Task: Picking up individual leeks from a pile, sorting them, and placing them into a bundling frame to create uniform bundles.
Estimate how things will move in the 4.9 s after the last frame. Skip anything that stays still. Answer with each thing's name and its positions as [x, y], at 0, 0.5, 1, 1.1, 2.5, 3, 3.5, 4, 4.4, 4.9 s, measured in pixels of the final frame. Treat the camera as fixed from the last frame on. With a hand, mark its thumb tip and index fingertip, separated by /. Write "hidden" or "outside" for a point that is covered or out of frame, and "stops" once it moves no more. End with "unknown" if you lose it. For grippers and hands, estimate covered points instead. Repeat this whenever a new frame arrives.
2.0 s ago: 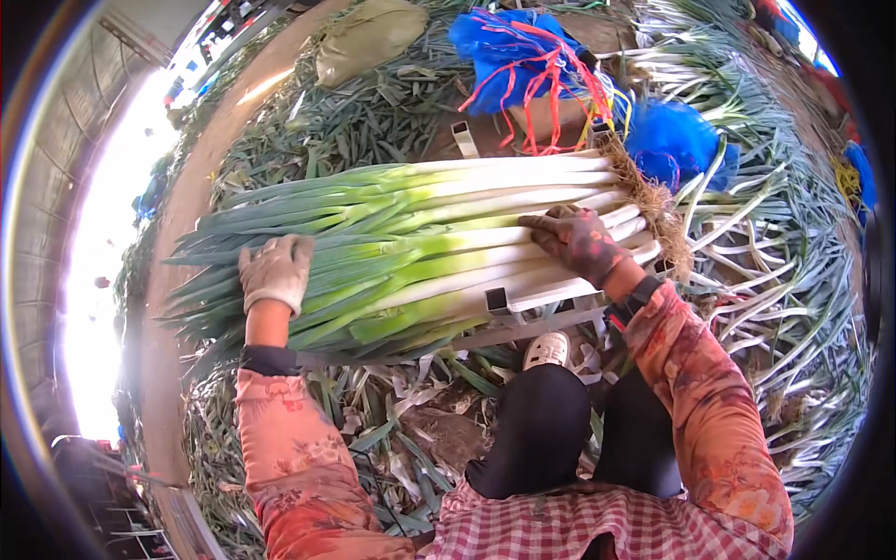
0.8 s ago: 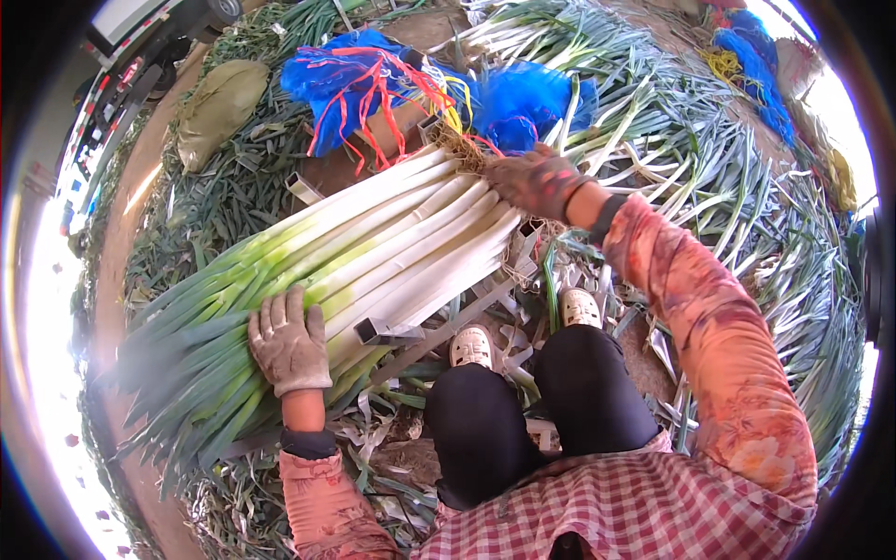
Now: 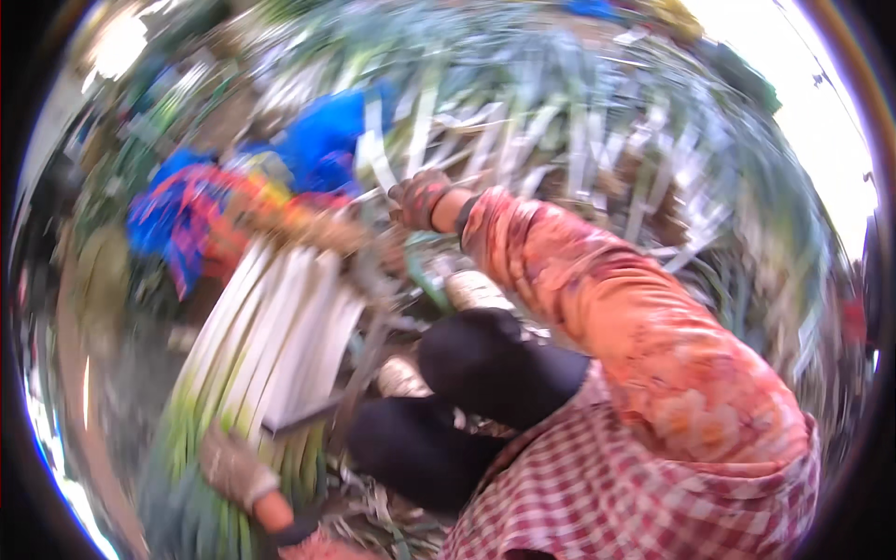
leek with long white stalk: hidden hidden hidden hidden [673, 120] [669, 121] [679, 115] [674, 157] [671, 152] [655, 109]
thick leek with broad leaves: hidden hidden hidden hidden hidden [676, 132] [674, 133] [654, 196] stops
leek with long white stalk: hidden hidden hidden hidden hidden [685, 141] [682, 144] [657, 211] stops
left hand: [228, 433]/[213, 424] [214, 433]/[194, 427] unknown
right hand: [403, 215]/[399, 201] [647, 397]/[652, 394] [624, 298]/[624, 293] [627, 279]/[628, 277] [611, 159]/[618, 154] [651, 151]/[679, 166] [667, 161]/[666, 172] [648, 230]/[665, 225] [651, 209]/[648, 215] [647, 147]/[635, 141]

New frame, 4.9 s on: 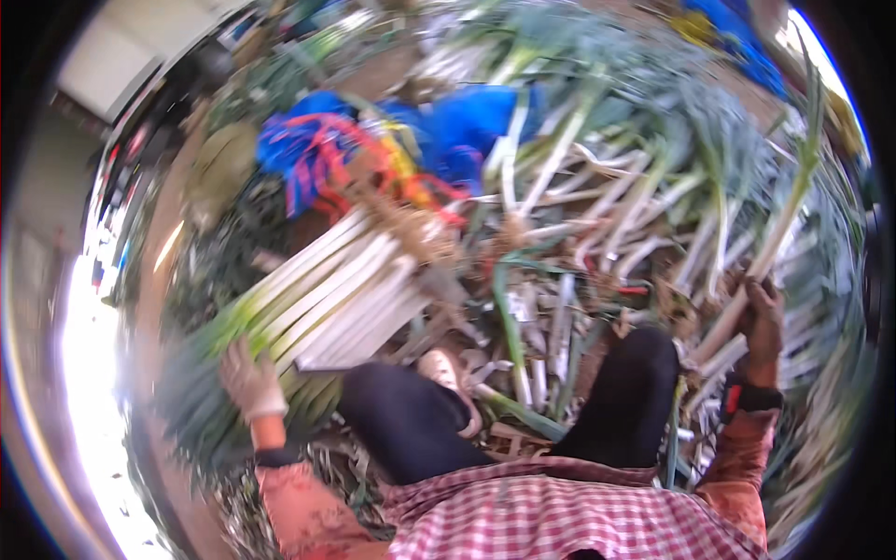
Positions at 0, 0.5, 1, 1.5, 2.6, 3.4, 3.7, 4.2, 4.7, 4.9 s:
leek with long white stalk: [774, 238] [267, 130] [254, 340] [260, 345] hidden hidden hidden hidden [267, 339] [267, 339]
thick leek with broad leaves: [754, 310] [754, 310] [754, 310] [754, 310] [754, 310] [759, 316] [736, 305] [749, 224] [408, 6] [190, 248]
left hand: [258, 356]/[236, 340] [258, 368]/[250, 361] [255, 371]/[246, 362] [254, 362]/[245, 353] [249, 359]/[237, 349] [315, 328]/[296, 311] [315, 330]/[295, 312] [266, 356]/[248, 339] [256, 371]/[240, 357] [262, 367]/[244, 355]
right hand: [749, 278]/[742, 264] [322, 165]/[320, 135] [323, 296]/[320, 291] [326, 300]/[321, 290] [777, 375]/[777, 374] [716, 337]/[721, 350] [706, 338]/[703, 336] [736, 247]/[726, 243] [375, 77]/[361, 34] [257, 230]/[238, 216]

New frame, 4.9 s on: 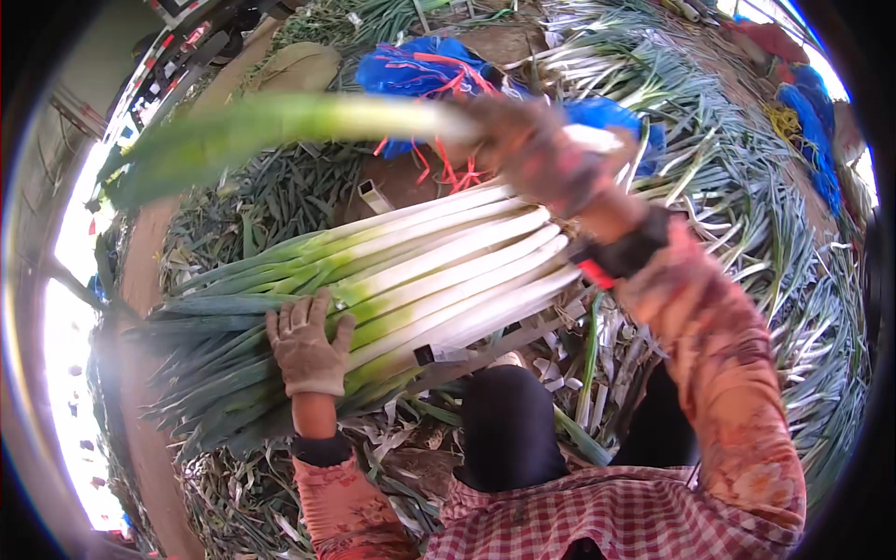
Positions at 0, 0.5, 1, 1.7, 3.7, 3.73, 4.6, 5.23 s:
thick leek with broad leaves: [336, 118] [359, 267] [347, 265] [351, 258] [376, 277] stops
left hand: [347, 318]/[321, 293] [348, 321]/[321, 293] [338, 327]/[317, 295] [297, 313]/[277, 300] [347, 306]/[330, 275] [349, 304]/[332, 272] [340, 298]/[328, 266] [354, 286]/[341, 256]
right hand: [476, 143]/[456, 110] [420, 252]/[407, 232] [389, 268]/[382, 248] [402, 256]/[400, 235] [557, 223]/[554, 222] [565, 231]/[563, 228] [560, 247]/[563, 258] [595, 247]/[588, 259]

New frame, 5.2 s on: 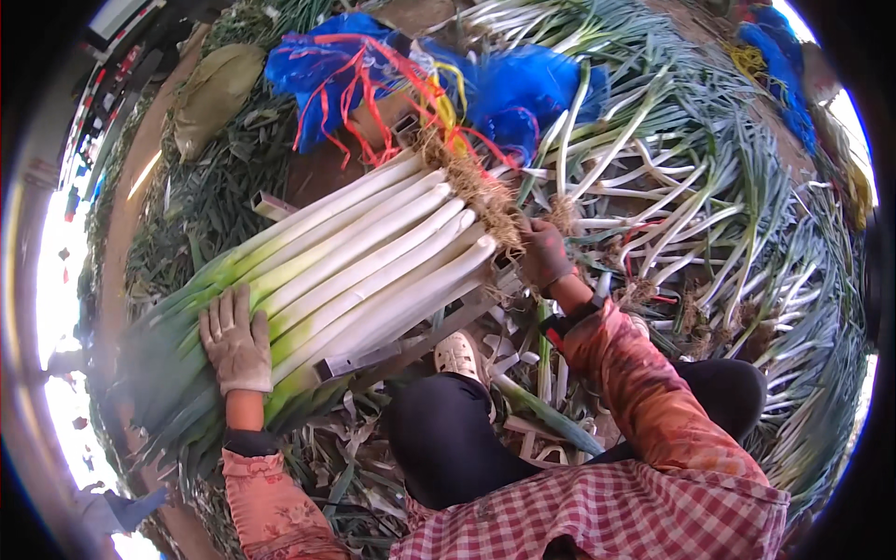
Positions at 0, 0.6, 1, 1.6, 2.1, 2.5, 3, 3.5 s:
left hand: [259, 313]/[241, 286] [254, 322]/[233, 296] [257, 316]/[238, 290] [257, 312]/[238, 288] [262, 323]/[243, 299] [260, 330]/[249, 311] [276, 305]/[262, 289] [278, 306]/[259, 282]
right hand: [512, 215]/[509, 230] [555, 230]/[565, 225] [405, 301]/[395, 286] [415, 297]/[401, 274] [410, 296]/[387, 260] [381, 227]/[384, 211] [404, 200]/[415, 180] [403, 198]/[413, 178]

